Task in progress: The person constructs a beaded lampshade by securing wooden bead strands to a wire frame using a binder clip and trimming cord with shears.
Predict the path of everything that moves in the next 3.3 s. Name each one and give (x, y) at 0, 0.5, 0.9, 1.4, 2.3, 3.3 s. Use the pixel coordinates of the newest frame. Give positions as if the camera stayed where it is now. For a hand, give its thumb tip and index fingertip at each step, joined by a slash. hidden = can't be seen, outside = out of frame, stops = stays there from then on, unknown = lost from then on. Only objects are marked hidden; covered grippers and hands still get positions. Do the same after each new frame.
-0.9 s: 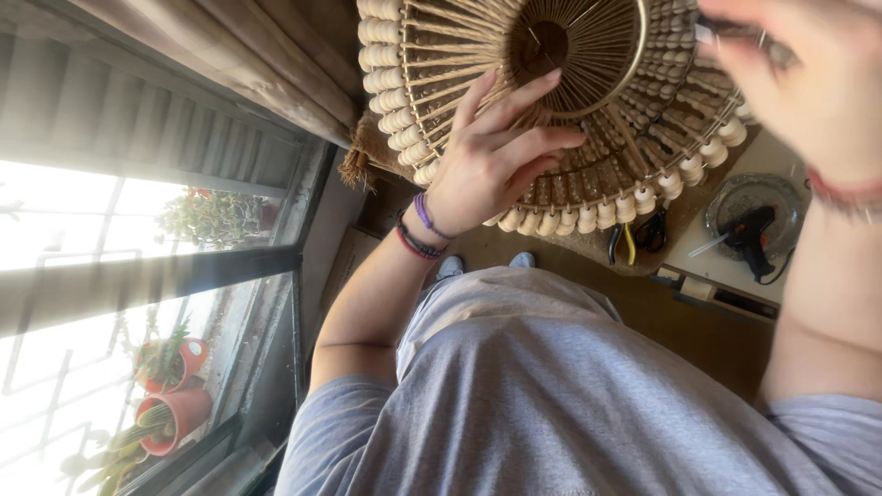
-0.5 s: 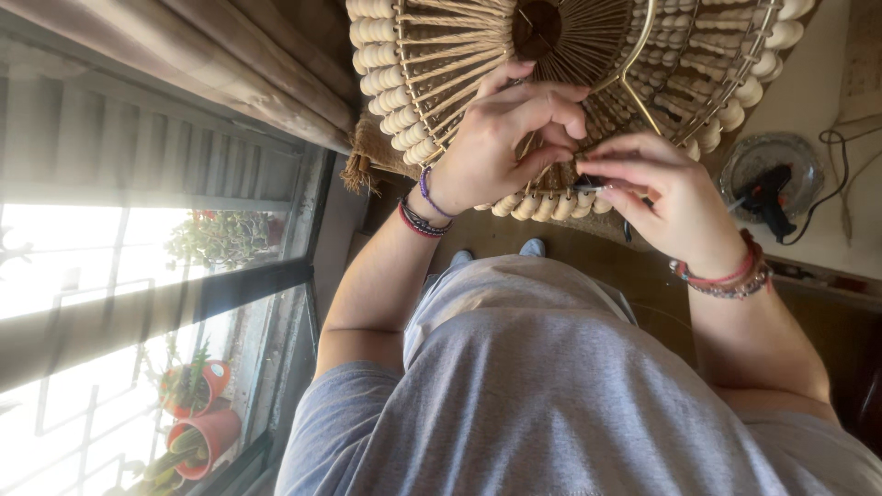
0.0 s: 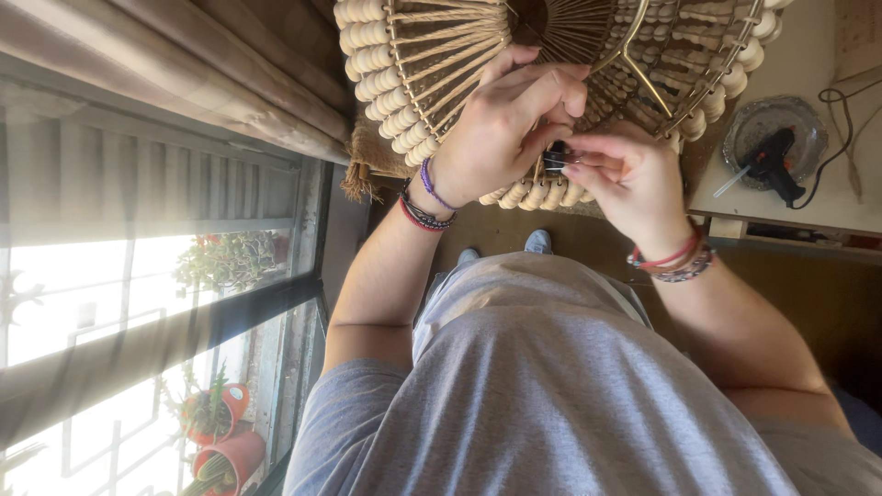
black binder clip: (557, 158) (547, 168) (543, 170) (544, 175) (467, 181) hidden
thin wire strand: hidden hidden hidden hidden (843, 244) (812, 134)
left hand: (562, 106)/(571, 112) (569, 109)/(579, 105) (565, 112)/(583, 107) (574, 128)/(587, 112) (738, 197)/(751, 183) (827, 119)/(826, 106)
right hand: (564, 174)/(569, 140) (553, 174)/(555, 155) (542, 184)/(547, 144) (546, 197)/(568, 143) (733, 206)/(745, 179) (790, 149)/(792, 146)

